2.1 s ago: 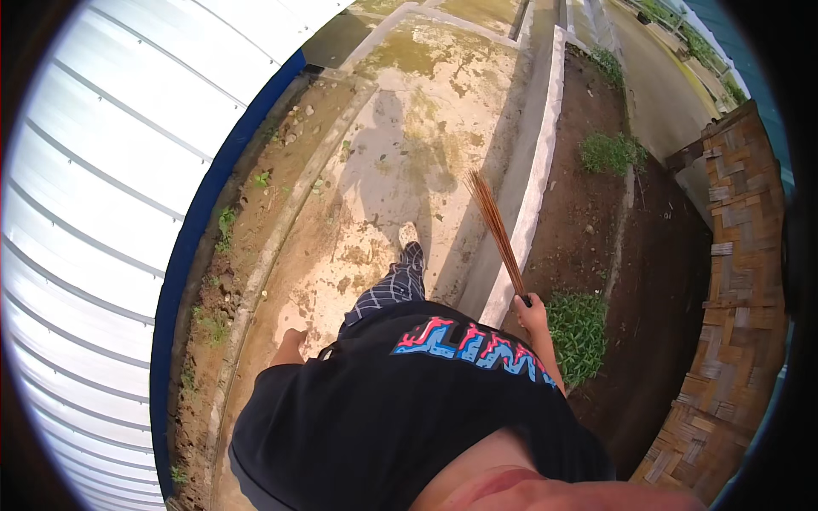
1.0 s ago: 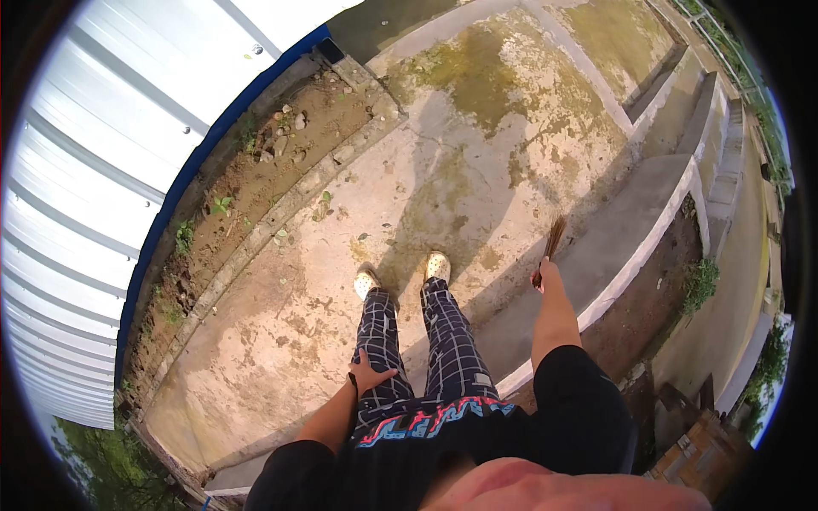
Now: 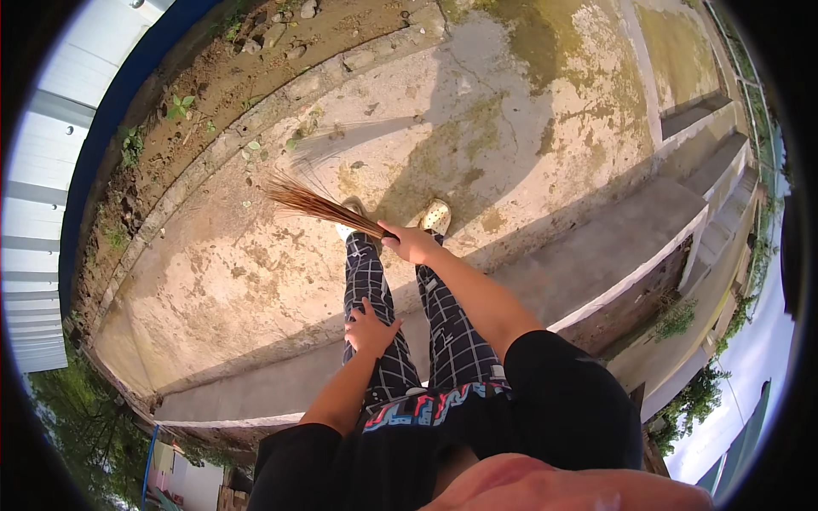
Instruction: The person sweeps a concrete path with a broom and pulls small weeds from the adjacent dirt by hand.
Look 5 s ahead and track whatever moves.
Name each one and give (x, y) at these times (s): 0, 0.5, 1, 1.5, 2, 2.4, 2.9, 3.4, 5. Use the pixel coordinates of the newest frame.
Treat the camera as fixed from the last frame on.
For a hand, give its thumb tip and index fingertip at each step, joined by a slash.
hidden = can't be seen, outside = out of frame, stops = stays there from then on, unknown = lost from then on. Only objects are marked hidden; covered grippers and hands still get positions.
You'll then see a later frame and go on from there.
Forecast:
brown stick broom: (336, 213) (312, 271) (323, 230) (347, 187) (368, 153) (372, 154) (250, 223) (268, 238) (419, 161)
left hand: (401, 323)/(362, 300) (397, 326)/(362, 307) (393, 328)/(359, 313) (389, 325)/(358, 308) (389, 327)/(359, 311) (383, 325)/(353, 310) stops
right hand: (386, 239)/(385, 219) (371, 288)/(366, 268) (366, 267)/(364, 244) (378, 243)/(381, 218) (380, 209)/(390, 182) (382, 232)/(396, 207) (319, 257)/(306, 232) (345, 247)/(324, 229) (412, 236)/(420, 213)

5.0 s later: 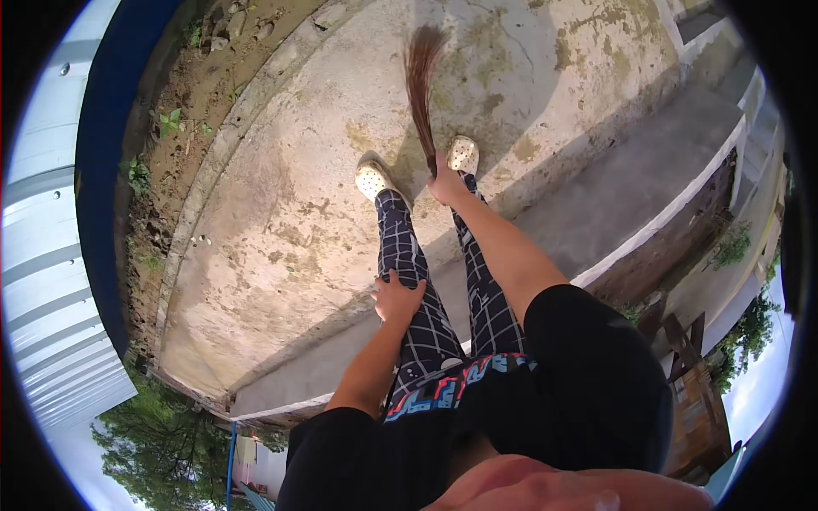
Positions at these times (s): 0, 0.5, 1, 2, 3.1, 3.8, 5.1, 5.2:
brown stick broom: (421, 102) (568, 108) (512, 275) (640, 69) (705, 67) (709, 119) (635, 163) (668, 131)
left hand: (422, 284)/(389, 271) (416, 281)/(382, 267) (391, 270)/(354, 247) (534, 150)/(493, 83) (689, 90)/(675, 59) (694, 41)/(676, 27) (672, 3)/(665, 15) (671, 6)/(664, 18)
right hand: (434, 182)/(437, 156) (542, 156)/(561, 148) (524, 301)/(517, 298) (627, 102)/(620, 103) (705, 60)/(698, 56) (706, 103)/(709, 104) (635, 142)/(634, 141) (666, 119)/(658, 116)

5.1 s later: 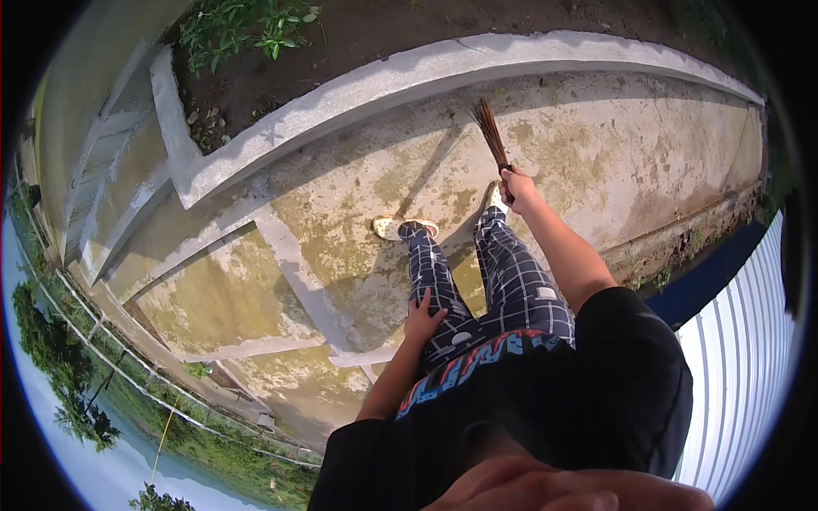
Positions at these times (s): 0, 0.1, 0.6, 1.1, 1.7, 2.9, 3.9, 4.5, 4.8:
brown stick broom: (493, 141) (430, 163) (569, 126) (646, 150) (672, 135) (701, 147) (683, 112) (690, 135) (709, 132)
left hand: (446, 311)/(426, 287) (450, 309)/(430, 285) (466, 299)/(446, 274) (525, 250)/(487, 214) (570, 213)/(533, 168) (661, 183)/(653, 159) (690, 66)/(693, 65) stops
right hand: (503, 171)/(502, 171) (456, 191)/(452, 185) (574, 169)/(574, 161) (631, 173)/(632, 170) (662, 148)/(662, 147) (693, 145)/(693, 148) (689, 135)/(685, 132) (698, 160)/(694, 158) (713, 156)/(708, 155)

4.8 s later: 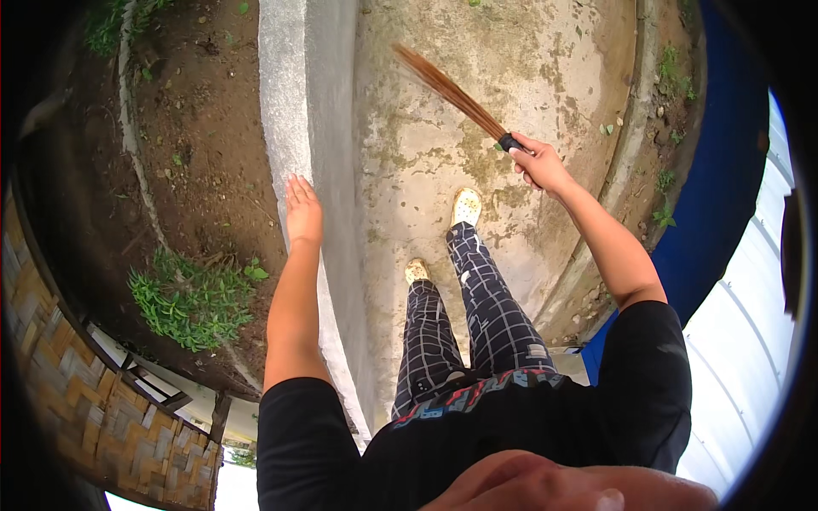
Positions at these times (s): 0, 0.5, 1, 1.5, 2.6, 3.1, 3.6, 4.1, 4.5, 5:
brown stick broom: (460, 100) (510, 27) (570, 105) (628, 210) (571, 142) (588, 269) (632, 82) (623, 120) (668, 157) (683, 239)
right hand: (511, 153)/(510, 136) (506, 47)/(517, 38) (579, 173)/(585, 158) (587, 249)/(591, 247) (539, 149)/(535, 148) (570, 256)/(567, 257) (601, 128)/(606, 126) (601, 133)/(598, 131) (622, 204)/(617, 191) (638, 297)/(644, 285)

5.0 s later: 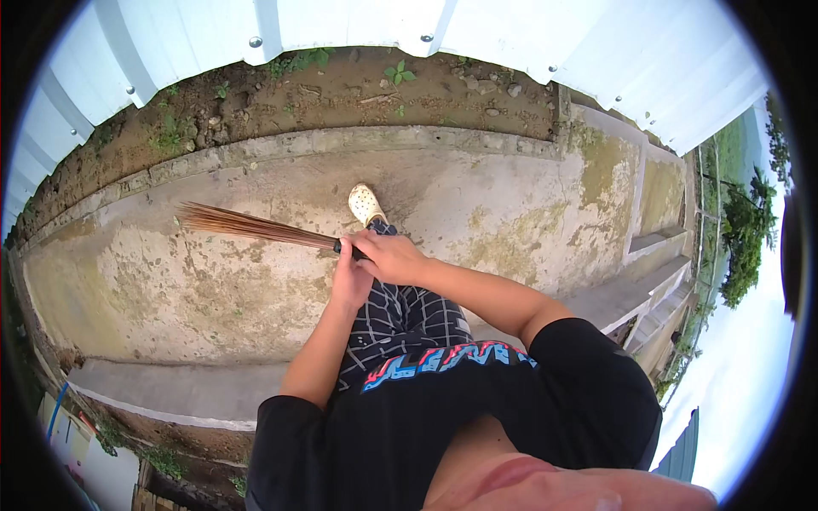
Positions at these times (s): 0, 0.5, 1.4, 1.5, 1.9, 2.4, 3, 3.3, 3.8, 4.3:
brown stick broom: (268, 230) (290, 142) (298, 118) (298, 122) (303, 127) (285, 132) (256, 153) (248, 164) (236, 169) (182, 171)
bunch of leafy green weeds: (399, 73) (399, 73) (401, 62) (400, 56) hidden hidden hidden hidden (527, 60) (322, 82)
left hand: (346, 241)/(370, 232) (343, 143)/(344, 147) (306, 112)/(312, 113) (303, 118)/(310, 119) (305, 122)/(312, 122) (295, 120)/(302, 120) (262, 135)/(276, 131) (250, 144)/(263, 139) (247, 135)/(255, 133) (220, 120)/(219, 125)
right hand: (361, 265)/(352, 236) (400, 142)/(399, 129) (385, 78)/(380, 73) (390, 70)/(385, 66) (463, 44)/(464, 37) (471, 55)/(473, 53) (493, 72)/(493, 70) (495, 66)/(495, 66) (509, 50)/(510, 50) (335, 89)/(323, 88)

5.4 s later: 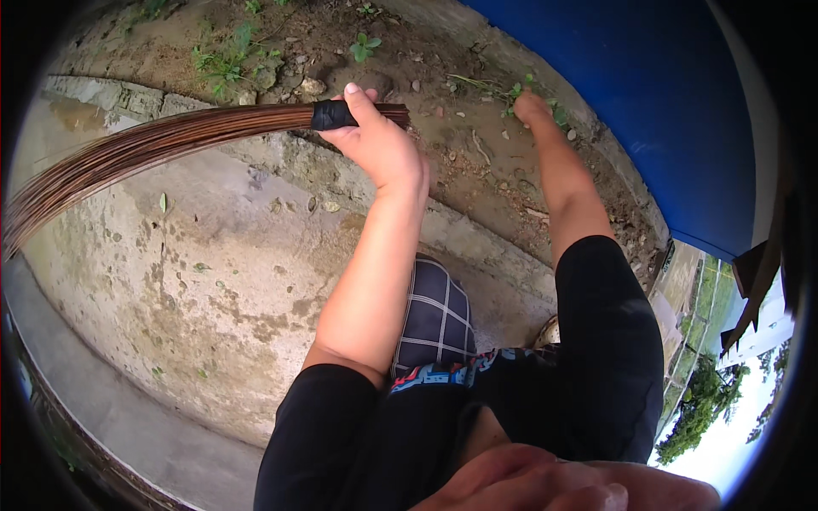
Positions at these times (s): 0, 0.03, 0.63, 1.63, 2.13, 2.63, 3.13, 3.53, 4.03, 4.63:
brown stick broom: (204, 128) (202, 129) (152, 206) (148, 209) (160, 193) (160, 176) (155, 153) (128, 229) (599, 179) (550, 256)
bunch of leafy green weeds: (516, 97) (520, 95) (359, 90) (422, 107) (409, 110) (455, 124) (472, 141) (103, 248) stops
left hand: (343, 93)/(337, 102) (349, 90)/(343, 99) (259, 129)/(261, 135) (240, 136)/(245, 141) (258, 128)/(262, 133) (289, 110)/(289, 118) (325, 100)/(325, 106) (269, 131)/(280, 127) (604, 232)/(565, 231) (504, 267)/(459, 277)
right hand: (510, 98)/(509, 90) (524, 102)/(524, 94) (355, 105)/(347, 95) (446, 81)/(447, 70) (419, 87)/(431, 72) (469, 100)/(473, 94) (446, 126)/(443, 128) (314, 100)/(281, 119) (592, 176)/(578, 173) (544, 313)/(537, 283)

